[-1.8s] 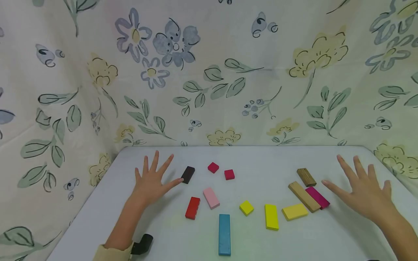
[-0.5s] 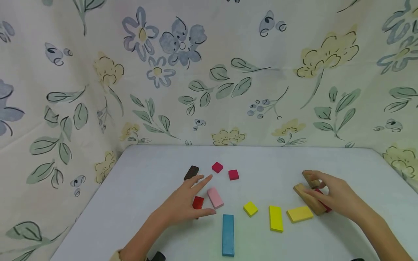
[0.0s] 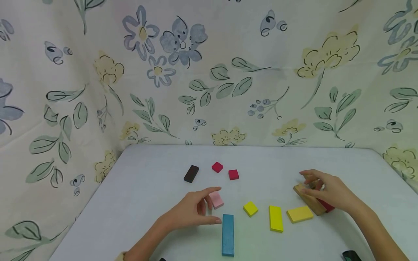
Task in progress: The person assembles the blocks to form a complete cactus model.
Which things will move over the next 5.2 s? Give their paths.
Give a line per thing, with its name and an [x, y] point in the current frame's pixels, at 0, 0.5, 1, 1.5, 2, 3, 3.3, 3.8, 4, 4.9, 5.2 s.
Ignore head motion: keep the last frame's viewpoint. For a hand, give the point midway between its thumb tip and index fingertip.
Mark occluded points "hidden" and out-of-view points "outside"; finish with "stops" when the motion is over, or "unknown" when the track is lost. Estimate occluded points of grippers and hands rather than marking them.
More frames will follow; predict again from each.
long blue block: [228, 235] [228, 235] [228, 235] [228, 235] [231, 229] [239, 223] [243, 223] [246, 223] [249, 224] [258, 223] [259, 223]
long natural wood block: [310, 199] [310, 199] [310, 200] [310, 200] [309, 199] [304, 193] [302, 191] [298, 188] [296, 187] [284, 184] [279, 181]
small yellow square block: [251, 209] [251, 209] [251, 209] [251, 209] [251, 209] [252, 209] [256, 209] [259, 211] [260, 211] [268, 209] [267, 209]
left hand: [221, 206] [224, 220] [229, 232] [230, 235] [232, 229] [240, 224] [244, 224] [248, 224] [250, 224] [260, 223] [259, 223]
right hand: [302, 185] [300, 187] [300, 190] [300, 189] [300, 188] [296, 181] [293, 181] [291, 177] [289, 175] [278, 171] [274, 169]

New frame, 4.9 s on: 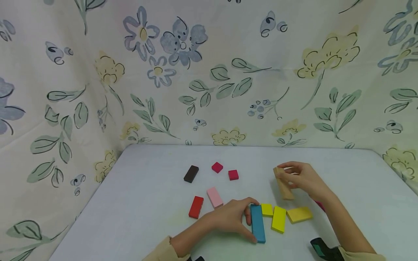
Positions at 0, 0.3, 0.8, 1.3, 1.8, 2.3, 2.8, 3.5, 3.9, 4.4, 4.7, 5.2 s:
long blue block: [258, 223] [258, 224] [257, 224] [256, 223] [256, 223] [256, 223] [256, 223] [254, 223] [253, 223] [253, 224] [253, 226] [254, 231]
long natural wood block: [283, 184] [278, 181] [270, 182] [262, 182] [258, 187] [254, 188] [254, 189] [253, 190] [252, 190] [251, 191] [251, 194] [251, 197]
left hand: [259, 223] [259, 224] [258, 223] [256, 221] [254, 220] [254, 219] [255, 219] [252, 218] [250, 219] [250, 221] [250, 220] [249, 217]
right hand: [278, 171] [274, 169] [267, 169] [260, 170] [257, 175] [256, 179] [256, 181] [254, 183] [252, 184] [250, 185] [250, 187] [250, 190]

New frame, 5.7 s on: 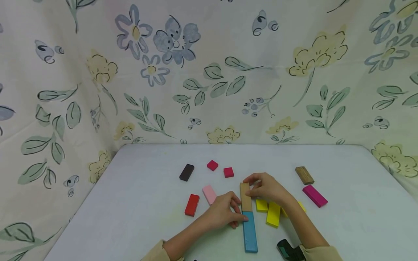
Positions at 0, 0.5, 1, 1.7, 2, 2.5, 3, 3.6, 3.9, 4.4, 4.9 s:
small yellow square block: [262, 206] [262, 206] [262, 206] [262, 206] [262, 206] [261, 205] [261, 201] [259, 190] [258, 186] [255, 181] [250, 180]
left hand: [244, 213] [244, 213] [244, 213] [246, 205] stops
right hand: [245, 190] [245, 190] [246, 190] [257, 193] [261, 204] [261, 208] [261, 203] [261, 193] [260, 188] [257, 182] [253, 180]

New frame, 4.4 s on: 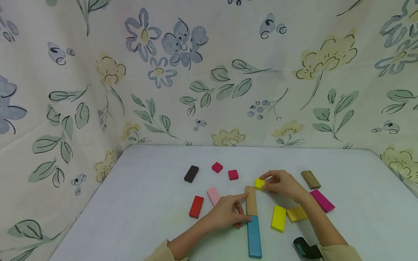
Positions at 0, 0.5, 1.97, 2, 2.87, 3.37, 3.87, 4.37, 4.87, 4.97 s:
small yellow square block: [260, 184] [255, 183] [249, 182] stops
right hand: [262, 185] [258, 183] [247, 182] [247, 182] [249, 182] [255, 182] [263, 187] [273, 201] [277, 210] [277, 211]

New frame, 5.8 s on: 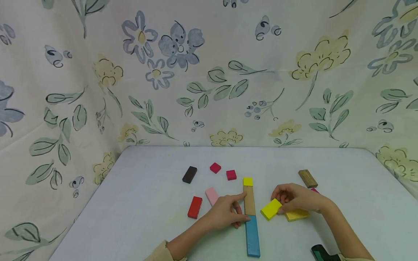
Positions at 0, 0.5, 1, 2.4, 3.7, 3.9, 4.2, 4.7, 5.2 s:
bright yellow rectangular block: [272, 209] [270, 200] [269, 198] [264, 192] stops
right hand: [276, 208] [275, 202] [272, 200] [266, 194] [284, 199] [289, 205] [292, 212] [289, 211] [293, 209]

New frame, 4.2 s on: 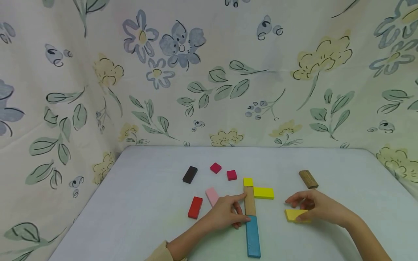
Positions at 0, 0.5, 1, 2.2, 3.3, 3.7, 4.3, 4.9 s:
pale yellow rectangular block: [297, 215] [297, 213] [295, 211] [292, 205] [283, 181] [277, 176] [274, 176] [271, 178]
right hand: [293, 212] [290, 211] [294, 209] [293, 205] [282, 183] [275, 179] [274, 176] [271, 177]

